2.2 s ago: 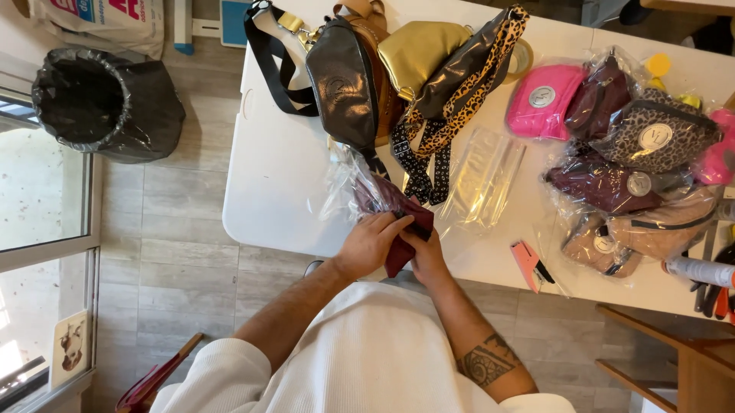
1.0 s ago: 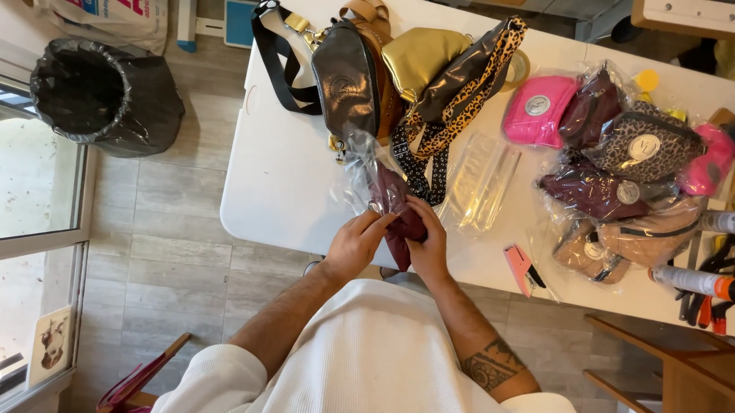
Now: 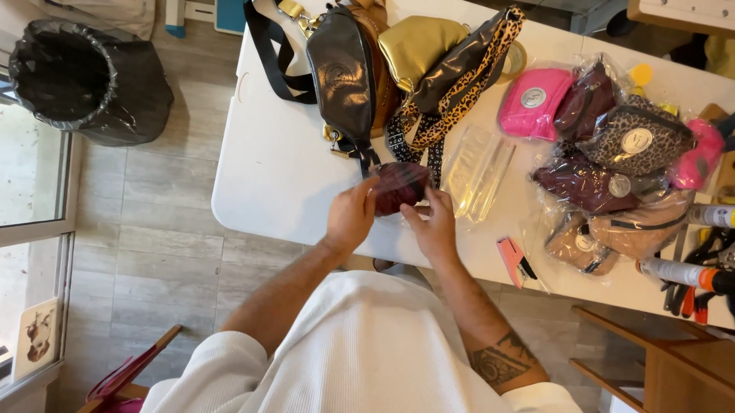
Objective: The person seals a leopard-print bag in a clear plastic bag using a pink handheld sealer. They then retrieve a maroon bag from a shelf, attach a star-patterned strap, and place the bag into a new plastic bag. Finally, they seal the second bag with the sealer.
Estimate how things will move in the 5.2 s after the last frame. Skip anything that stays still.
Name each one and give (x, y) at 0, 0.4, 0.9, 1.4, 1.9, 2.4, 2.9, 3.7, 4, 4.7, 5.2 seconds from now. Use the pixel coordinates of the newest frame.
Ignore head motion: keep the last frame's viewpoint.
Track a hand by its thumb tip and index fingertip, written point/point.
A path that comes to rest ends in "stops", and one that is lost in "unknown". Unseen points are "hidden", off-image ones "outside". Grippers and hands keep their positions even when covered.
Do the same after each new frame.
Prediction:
maroon bag: (399, 187) (384, 175) (384, 218) (366, 220) (378, 217) (386, 226) (399, 227) (398, 253) (406, 240) (398, 253) (425, 239)
clear plastic bag: (399, 181) (386, 176) (386, 216) (372, 217) (386, 215) (388, 225) (402, 232) (397, 251) (407, 244) (397, 248) (426, 238)
left hand: (375, 192)/(379, 179) (347, 170)/(350, 173) (356, 202)/(368, 196) (361, 207)/(368, 201) (355, 209)/(361, 201) (368, 221)/(374, 210) (363, 230)/(361, 233) (354, 287)/(356, 285) (364, 237)/(363, 250) (352, 273)/(343, 278) (398, 222)/(388, 209)
right hand: (409, 205)/(431, 181) (430, 201)/(427, 197) (428, 249)/(427, 240) (393, 265)/(393, 245) (438, 219)/(443, 219) (404, 243)/(416, 228) (452, 251)/(452, 257) (440, 297)/(447, 300) (455, 255)/(460, 263) (435, 293)/(425, 289) (463, 249)/(464, 247)

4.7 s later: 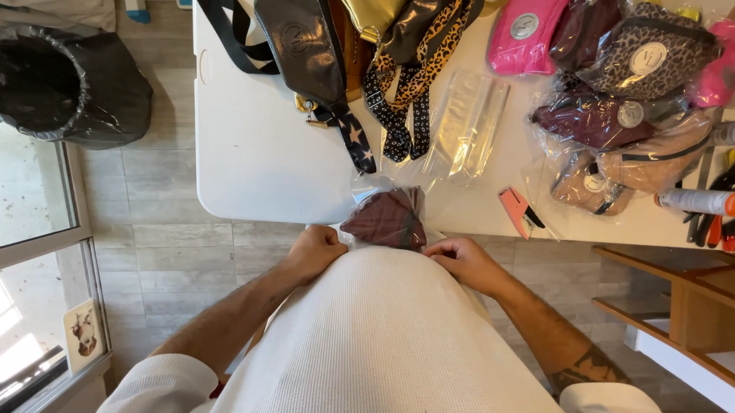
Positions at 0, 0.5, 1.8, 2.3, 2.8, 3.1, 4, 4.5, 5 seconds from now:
maroon bag: (387, 220) (413, 201) (447, 139) (445, 143) (449, 145) (448, 143) (447, 150) stops
clear plastic bag: (386, 215) (414, 200) (447, 137) (445, 143) (448, 144) (447, 143) (445, 152) (449, 154) (451, 154)
pink handheld sealer: (519, 211) (519, 211) (519, 211) (519, 211) (517, 200) (506, 208) (472, 223) (479, 213) (485, 210)
left hand: (343, 246)/(336, 252) (381, 188)/(370, 175) (407, 179)/(399, 168) (451, 198)/(448, 202) (460, 193)/(458, 202) (463, 190)/(461, 201) (469, 196)/(466, 201) (471, 199)/(468, 206) (474, 198)/(471, 208)
right hand: (428, 256)/(419, 254) (455, 207)/(456, 205) (471, 182)/(470, 191) (462, 191)/(463, 199) (497, 211)/(524, 191) (495, 218)/(510, 207) (466, 218)/(471, 209) (477, 216)/(471, 214) (480, 209)/(472, 227)

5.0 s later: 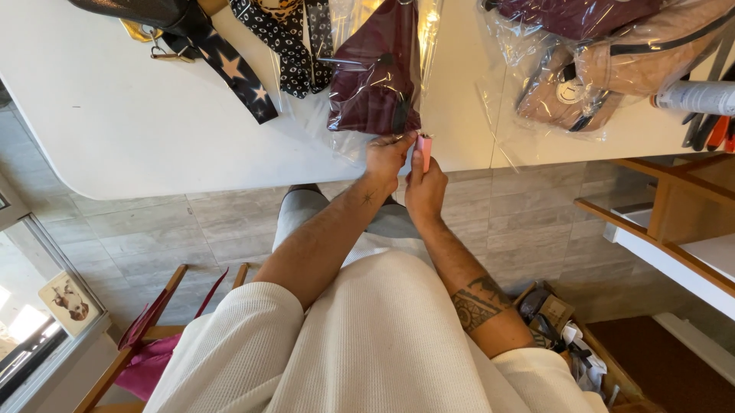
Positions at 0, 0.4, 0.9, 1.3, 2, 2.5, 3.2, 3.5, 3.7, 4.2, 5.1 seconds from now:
pink handheld sealer: (424, 154) (427, 153) (417, 189) (396, 199) (348, 181) (341, 170) (339, 158) (340, 161) (342, 163) (351, 188) (337, 179)
left hand: (414, 134)/(411, 148) (389, 147)/(383, 141) (357, 161)/(332, 136) (350, 156)/(347, 157) (335, 145)/(321, 140) (333, 144)/(321, 140) (327, 144)/(317, 143) (328, 144)/(317, 142) (327, 143)/(317, 141) (319, 138)/(313, 135) (323, 145)/(321, 147)
right hand: (418, 152)/(413, 174) (414, 151)/(418, 169) (409, 189)/(404, 203) (390, 198)/(384, 211) (339, 182)/(345, 183) (328, 172)/(344, 167) (324, 160)/(342, 162) (324, 162)/(343, 165) (324, 163)/(342, 171) (337, 186)/(348, 190) (324, 181)/(334, 183)

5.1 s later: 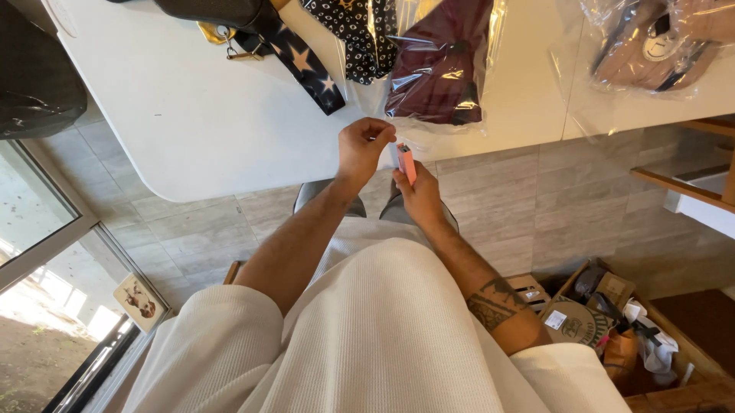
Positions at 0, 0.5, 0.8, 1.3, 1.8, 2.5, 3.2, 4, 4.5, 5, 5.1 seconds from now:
pink handheld sealer: (407, 164) (403, 152) (403, 153) (401, 146) (426, 166) (498, 131) (435, 168) (435, 158) (433, 154) stops
left hand: (393, 131)/(390, 132) (389, 129)/(375, 125) (386, 129)/(377, 124) (384, 128)/(375, 124) (385, 135)/(377, 120) (419, 143)/(410, 136) (421, 145)/(406, 139) (419, 144)/(405, 138) (412, 142)/(398, 138) stops
right hand: (394, 167)/(401, 169) (391, 156)/(399, 157) (391, 157)/(403, 154) (389, 152)/(403, 150) (415, 165)/(421, 150) (480, 134)/(481, 132) (423, 179)/(441, 163) (424, 166)/(436, 160) (428, 165)/(426, 168) (421, 165)/(425, 173) (420, 164)/(426, 172)

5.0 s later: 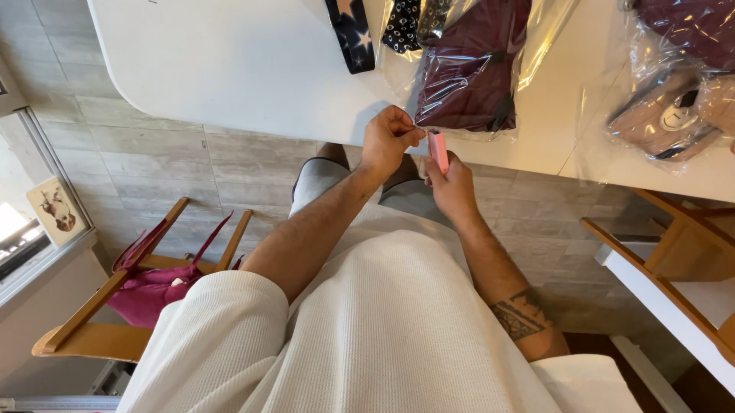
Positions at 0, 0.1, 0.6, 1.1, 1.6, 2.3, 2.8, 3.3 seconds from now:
pink handheld sealer: (439, 153) (437, 150) (437, 151) (436, 151) (439, 159) (434, 149) (459, 179) (535, 121)
left hand: (422, 134)/(410, 126) (422, 134)/(411, 125) (422, 134)/(411, 126) (420, 135)/(411, 127) (420, 135)/(409, 127) (424, 137)/(413, 129) (416, 130)/(405, 123) (409, 134)/(399, 113)
right hand: (429, 158)/(428, 167) (427, 156)/(429, 166) (425, 156)/(426, 169) (417, 160)/(429, 173) (425, 165)/(423, 176) (414, 159)/(421, 175) (444, 182)/(448, 188) (519, 136)/(556, 120)

